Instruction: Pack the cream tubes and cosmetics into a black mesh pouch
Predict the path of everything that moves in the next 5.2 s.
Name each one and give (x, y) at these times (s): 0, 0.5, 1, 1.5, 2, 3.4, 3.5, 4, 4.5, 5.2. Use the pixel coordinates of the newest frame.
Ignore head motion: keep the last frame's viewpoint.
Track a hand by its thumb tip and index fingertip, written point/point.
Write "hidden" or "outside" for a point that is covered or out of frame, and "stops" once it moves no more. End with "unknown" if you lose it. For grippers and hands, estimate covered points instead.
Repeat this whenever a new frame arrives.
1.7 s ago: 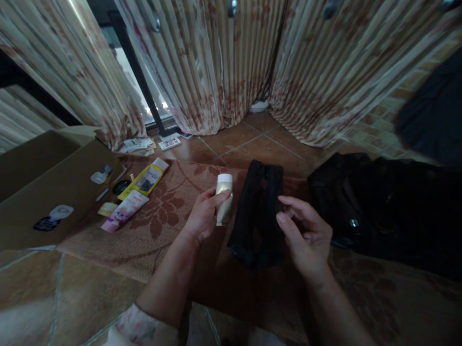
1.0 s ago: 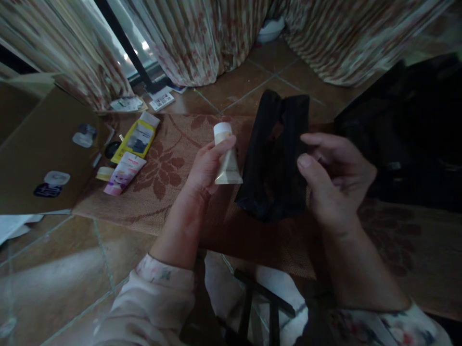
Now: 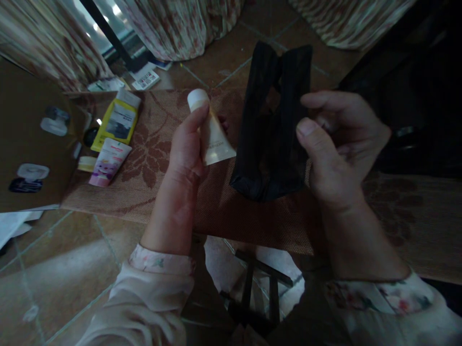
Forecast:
pale gold cream tube with white cap: (212, 130) (209, 129) (205, 126) (192, 115) (198, 118) (219, 121) (223, 130) (273, 170) (405, 45) (323, 87)
black mesh pouch: (273, 123) (273, 122) (263, 120) (266, 110) (268, 113) (366, 130) (395, 143) outside (426, 163) (410, 173)
left hand: (205, 103)/(214, 112) (196, 99)/(211, 103) (188, 95)/(207, 97) (173, 89)/(195, 74) (182, 95)/(200, 85) (209, 101)/(226, 93) (216, 116)/(233, 103) (274, 157)/(284, 151) unknown
right hand: (300, 125)/(302, 103) (300, 125)/(309, 98) (299, 127)/(318, 85) (273, 141)/(296, 83) (278, 136)/(289, 91) (339, 145)/(350, 95) (359, 154)/(359, 114) (419, 171)/(401, 152) (384, 162)/(375, 137) (375, 185)/(376, 144)

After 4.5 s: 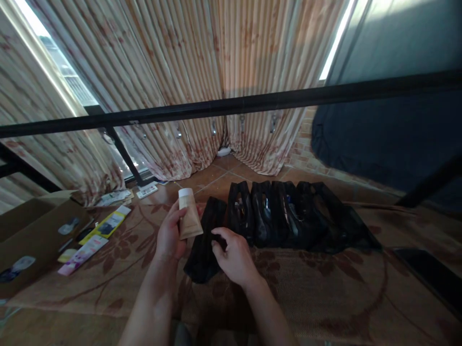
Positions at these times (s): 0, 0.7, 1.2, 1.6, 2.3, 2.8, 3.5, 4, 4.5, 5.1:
pale gold cream tube with white cap: (189, 213) (181, 219) (181, 228) (180, 226) (186, 224) stops
black mesh pouch: (205, 242) (185, 246) (184, 243) (180, 251) stops
left hand: (189, 210)/(189, 200) (175, 216)/(180, 206) (183, 215)/(183, 220) (176, 213)/(183, 216) (184, 215)/(190, 215) (183, 214)/(190, 214) (177, 214)/(188, 213) stops
right hand: (215, 243)/(209, 233) (210, 254)/(203, 236) (210, 246)/(201, 236) (203, 243)/(200, 238) (202, 247)/(198, 242) (203, 245)/(197, 241) (204, 243)/(197, 242) (205, 243)/(198, 243) (205, 243)/(199, 245) (201, 246)/(199, 245)

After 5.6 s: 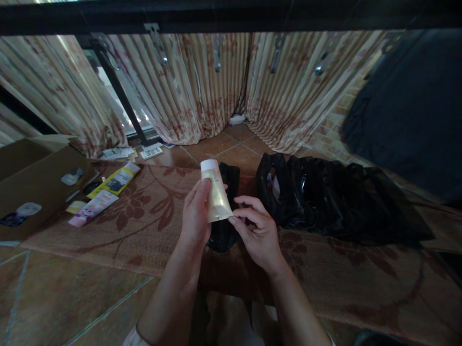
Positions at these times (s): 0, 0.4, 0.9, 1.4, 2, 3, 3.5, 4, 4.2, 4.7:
left hand: (209, 179)/(219, 182) (209, 180)/(220, 182) (207, 180)/(220, 185) (207, 180)/(218, 182) (208, 181)/(216, 185) (210, 180)/(219, 179) (218, 181)/(227, 183) (219, 181)/(227, 185) (219, 181)/(227, 185) (225, 184)/(231, 193)
right hand: (233, 218)/(229, 218) (234, 217)/(229, 217) (234, 218)/(224, 214) (233, 217)/(226, 217) (232, 219)/(226, 220) (225, 221)/(224, 220) (230, 219)/(231, 226) (227, 219)/(226, 223) (226, 218)/(234, 214) (229, 219)/(230, 208)

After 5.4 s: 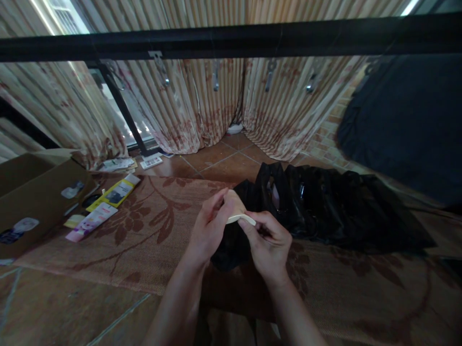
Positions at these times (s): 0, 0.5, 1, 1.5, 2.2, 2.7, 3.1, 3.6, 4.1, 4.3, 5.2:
pale gold cream tube with white cap: (235, 208) (238, 212) (237, 213) (235, 214) (233, 217) (189, 202) (215, 207) (217, 220) stops
black mesh pouch: (234, 238) (234, 238) (234, 238) (234, 238) (234, 238) (231, 225) (222, 230) (223, 220) stops
left hand: (231, 201)/(228, 191) (242, 209)/(246, 208) (239, 207)/(245, 207) (237, 207)/(242, 210) (236, 206)/(238, 216) (164, 189)/(178, 190) (196, 188)/(203, 189) (216, 205)/(214, 194) (207, 199)/(204, 190) (195, 197)/(193, 189) (114, 208)/(99, 197)
right hand: (242, 222)/(244, 219) (245, 219)/(245, 220) (245, 215)/(244, 216) (247, 215)/(243, 215) (245, 216)/(241, 219) (243, 219)/(247, 207) (230, 230)/(231, 207) (235, 229)/(231, 211) (230, 226)/(230, 213) (229, 226)/(229, 213) (227, 227)/(226, 215)

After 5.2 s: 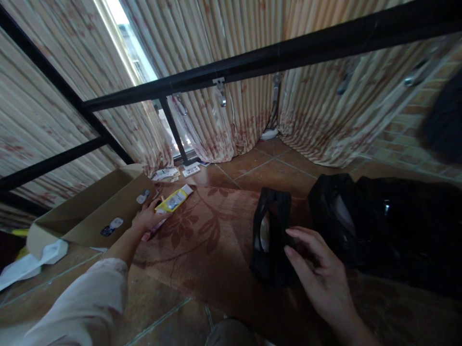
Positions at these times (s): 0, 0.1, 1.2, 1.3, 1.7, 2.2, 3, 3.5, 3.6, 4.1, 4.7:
small white jar with yellow lid: hidden hidden (219, 243) (219, 245) (221, 245) (292, 195) (298, 219) (319, 229) (319, 229) (320, 224) (319, 225)
pink and white tube: (153, 229) (155, 228) (223, 264) (224, 272) stops
yellow tube with grey label: (175, 199) (177, 200) (246, 232) (248, 238) stops
left hand: (170, 212)/(159, 202) (172, 213)/(163, 202) (222, 240)/(219, 222) (210, 241)/(211, 228) (225, 252)/(224, 237) (312, 209)/(291, 185) (301, 228)/(316, 207) (322, 238)/(331, 209) (324, 240)/(329, 208) (327, 240)/(324, 204) (323, 239)/(326, 215)
right hand: (289, 249)/(285, 234) (288, 249)/(285, 234) (293, 248)/(288, 234) (294, 249)/(289, 234) (297, 250)/(292, 234) (301, 250)/(296, 234) (319, 239)/(308, 230) (330, 240)/(328, 226) (331, 241)/(329, 227) (335, 242)/(335, 227) (331, 244)/(333, 228)

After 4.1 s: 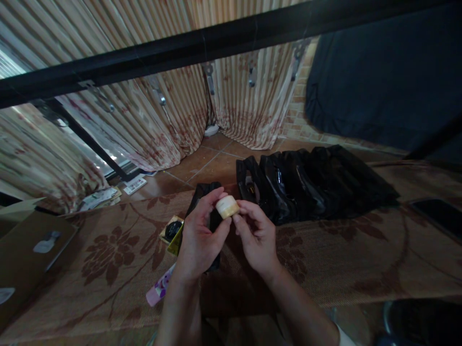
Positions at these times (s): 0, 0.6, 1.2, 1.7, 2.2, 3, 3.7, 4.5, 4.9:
small white jar with yellow lid: (227, 207) (224, 208) (224, 210) (224, 210) (228, 213) (231, 212) (232, 214) (228, 216) (226, 216)
left hand: (231, 218)/(223, 191) (227, 219)/(223, 200) (226, 221)/(223, 203) (222, 221)/(227, 200) (230, 222)/(233, 202) (233, 223)/(234, 201) (217, 208)/(220, 195) (232, 221)/(225, 196) (228, 215)/(226, 196)
right hand: (237, 217)/(236, 205) (234, 221)/(233, 208) (230, 224)/(227, 209) (230, 222)/(228, 207) (234, 220)/(236, 206) (230, 224)/(238, 202) (228, 226)/(236, 205) (229, 227)/(231, 208) (228, 229)/(232, 208)

